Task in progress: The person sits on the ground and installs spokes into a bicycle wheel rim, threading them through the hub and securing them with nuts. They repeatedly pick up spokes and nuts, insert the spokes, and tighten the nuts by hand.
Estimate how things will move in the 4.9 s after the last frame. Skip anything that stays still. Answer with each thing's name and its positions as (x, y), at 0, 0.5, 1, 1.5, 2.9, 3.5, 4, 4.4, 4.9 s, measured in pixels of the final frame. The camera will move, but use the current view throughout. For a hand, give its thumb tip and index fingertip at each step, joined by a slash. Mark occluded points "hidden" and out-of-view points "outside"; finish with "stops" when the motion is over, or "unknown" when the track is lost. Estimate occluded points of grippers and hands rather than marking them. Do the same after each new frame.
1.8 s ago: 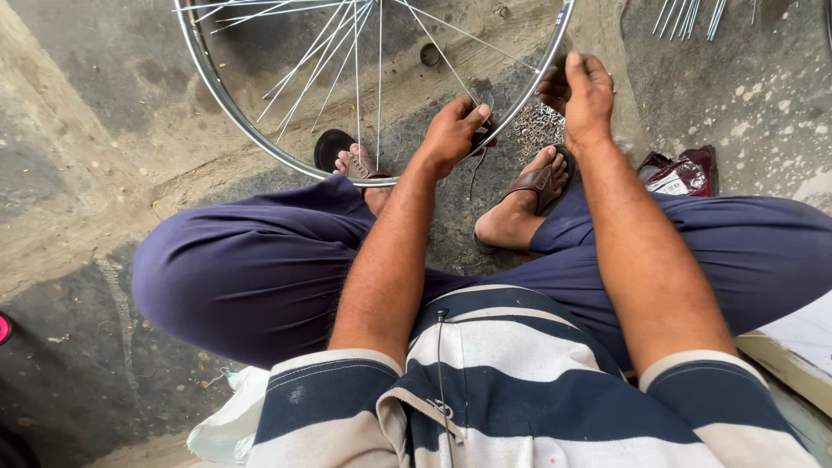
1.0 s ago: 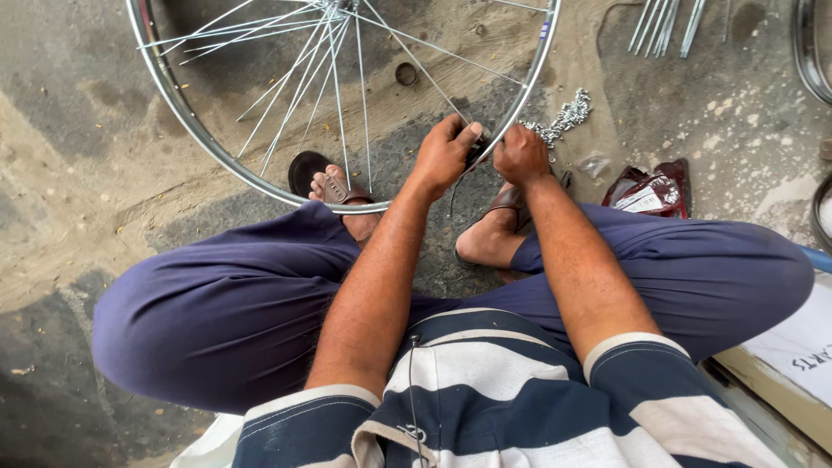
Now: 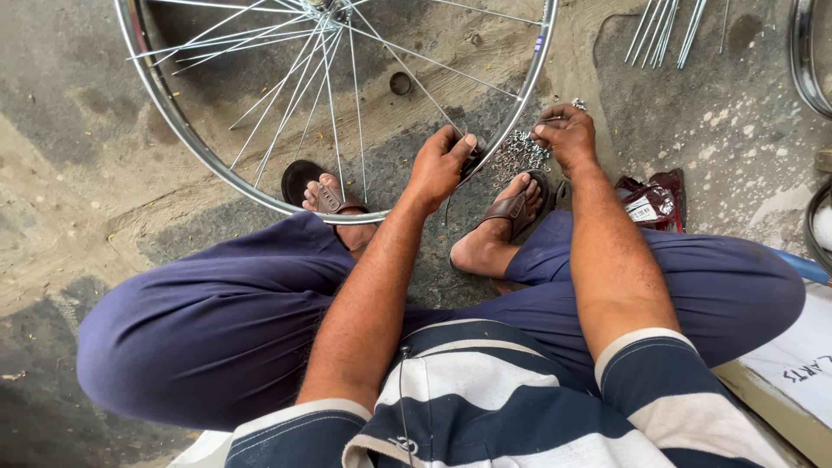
silver bicycle wheel with hub and spokes: (333, 45) (333, 44) (332, 30) (322, 43) (322, 43) (326, 92) (325, 92) (321, 89) (318, 65)
thin silver spoke: (407, 70) (408, 72) (404, 73) (379, 69) (376, 75) (395, 100) (402, 93) (401, 94) (397, 80)
left hand: (473, 136)/(469, 150) (473, 138)/(468, 151) (472, 144)/(466, 148) (482, 128)/(467, 106) (438, 123)/(415, 114) (456, 139)/(458, 147) (466, 131)/(468, 140) (463, 130)/(468, 139) (469, 134)/(468, 134)
right hand: (539, 128)/(542, 118) (574, 121)/(569, 117) (558, 124)/(564, 126) (528, 121)/(525, 121) (498, 146)/(504, 137) (500, 148)/(504, 137) (481, 157)/(501, 147) (482, 153)/(496, 151) (478, 151)/(482, 145)

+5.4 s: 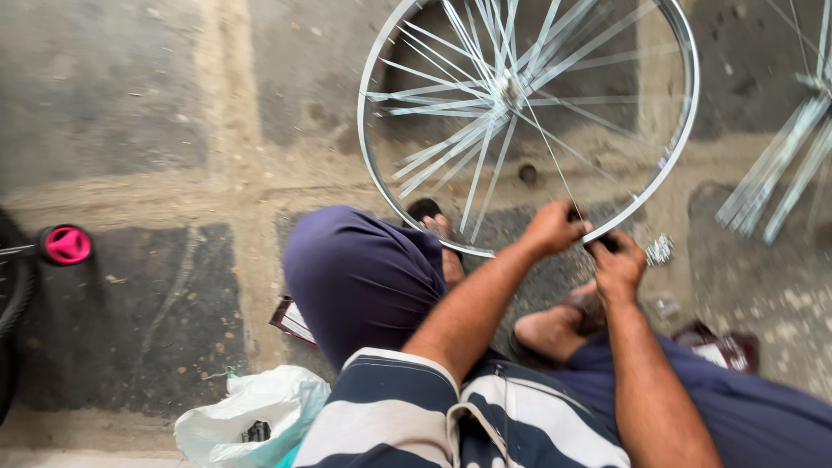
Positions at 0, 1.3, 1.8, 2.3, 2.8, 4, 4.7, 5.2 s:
silver bicycle wheel with hub and spokes: (517, 94) (535, 114) (539, 113) (537, 111) (537, 112) (525, 105) (526, 104) (539, 94)
thin silver spoke: (550, 152) (571, 148) (575, 148) (571, 146) (572, 147) (558, 147) (556, 147) hidden
left hand: (596, 225)/(581, 213) (617, 234)/(622, 220) (624, 234)/(623, 221) (622, 230)/(622, 221) (619, 229)/(625, 221) (627, 230)/(616, 226) (624, 230)/(612, 227) (406, 6)/outside
right hand: (590, 237)/(595, 231) (619, 246)/(625, 241) (620, 241)/(627, 238) (618, 239)/(626, 236) (621, 245)/(627, 238) (600, 245)/(621, 221) (600, 238)/(627, 221) (613, 237)/(636, 224)

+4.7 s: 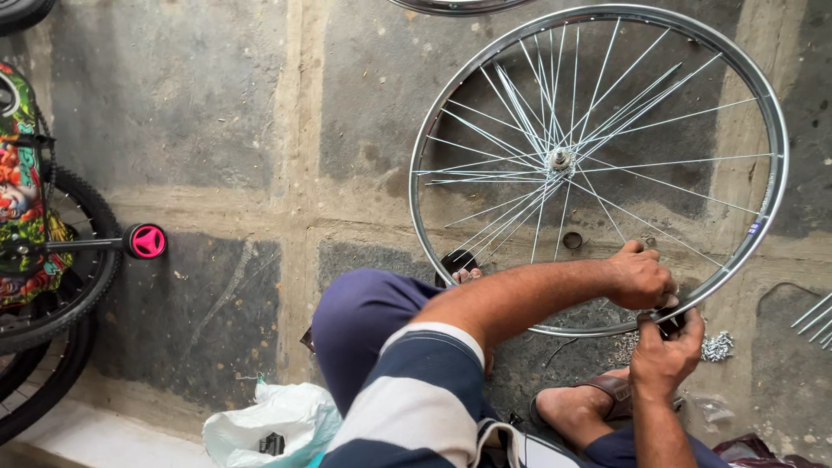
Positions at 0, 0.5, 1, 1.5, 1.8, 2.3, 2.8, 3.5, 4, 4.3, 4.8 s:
left hand: (671, 307)/(658, 301) (474, 59)/(477, 49) (469, 65)/(459, 60) (475, 53)/(484, 39) (495, 44)/(501, 33) (523, 31)/(529, 10) (548, 15)/(554, 4) outside outside (638, 2)/(655, 9) (639, 5)/(652, 10)

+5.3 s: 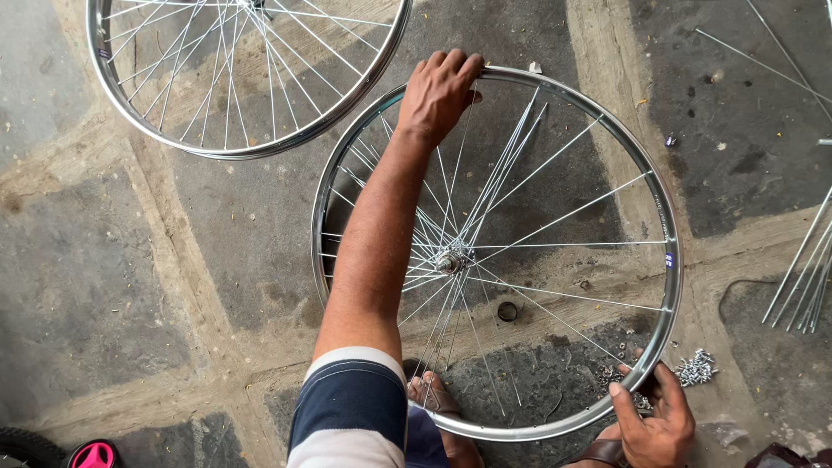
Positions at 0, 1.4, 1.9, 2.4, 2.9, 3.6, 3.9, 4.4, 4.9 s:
silver bicycle wheel with hub and spokes: (474, 256) (473, 252) (470, 244) (473, 235) (444, 238) (424, 230) (422, 234) (437, 235) (434, 234)
left hand: (474, 90)/(475, 63) (511, 59)/(537, 63) (590, 87)/(594, 95) (567, 82)/(595, 76) (432, 268)/(425, 266) (472, 311)/(465, 293) (480, 283)/(457, 249) (464, 270)/(453, 238) (455, 290)/(450, 255)
right hand: (616, 388)/(643, 358) (615, 380)/(647, 347) (613, 373)/(646, 341) (611, 357)/(636, 330) (583, 321)/(621, 305) (515, 360)/(509, 353) (512, 384)/(508, 381) (498, 401)/(493, 394) (503, 396)/(485, 384)

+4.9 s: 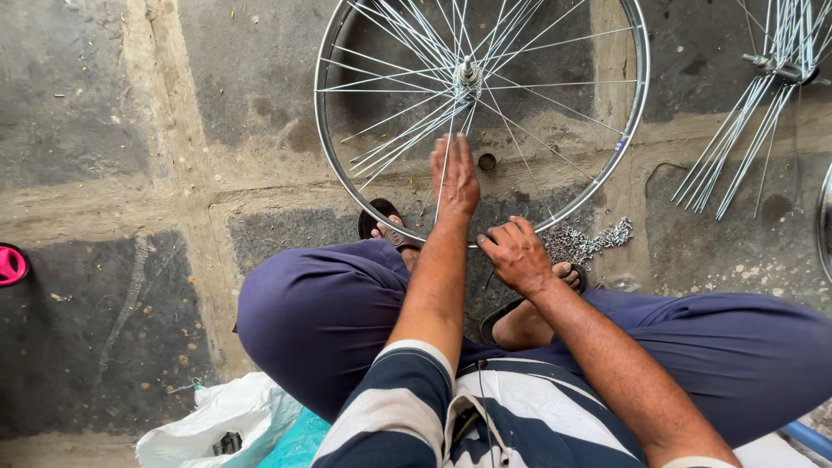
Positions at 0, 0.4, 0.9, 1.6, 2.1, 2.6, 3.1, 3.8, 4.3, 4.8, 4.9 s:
silver bicycle wheel with hub and spokes: (476, 79) (478, 74) (473, 77) (482, 80) (478, 101) (473, 106) (481, 95) (476, 87) (477, 89) (486, 115) (490, 121)
left hand: (453, 167)/(457, 132) (449, 144)/(452, 101) (434, 146)/(435, 146) (470, 152)/(462, 154) (470, 159)/(464, 162) (402, 170)/(404, 171) (512, 168)/(509, 176) (425, 101)/(427, 96) (459, 134)/(451, 137) (488, 196)/(480, 203) (490, 188)/(495, 196)
right hand: (496, 247)/(481, 237) (493, 244)/(479, 236) (495, 243)/(481, 235) (489, 244)/(475, 235) (513, 245)/(504, 246) (508, 260)/(507, 232) (532, 247)/(528, 217) (512, 245)/(509, 224) (514, 241)/(510, 219) (528, 250)/(515, 239) (526, 253)/(517, 245)

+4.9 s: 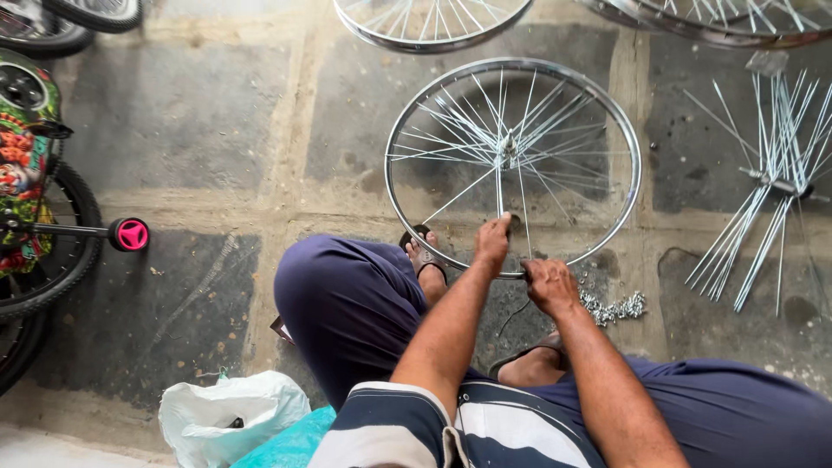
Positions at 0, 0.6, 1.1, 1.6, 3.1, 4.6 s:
silver bicycle wheel with hub and spokes: (511, 159) (511, 206) (494, 203) (494, 208) (501, 196) (506, 178)
thin silver spoke: (499, 192) (530, 241) (539, 222) (549, 224) (538, 212) (544, 220)
left hand: (506, 214)/(511, 226) (555, 293)/(547, 304) (583, 257)/(572, 273) (587, 261)/(580, 261) (578, 263)/(582, 255) (577, 268)/(580, 276)
right hand: (531, 273)/(523, 265) (631, 305)/(642, 292) (609, 302)/(612, 297) (614, 293)/(618, 288) (595, 309)/(596, 304) (601, 270)/(605, 266)

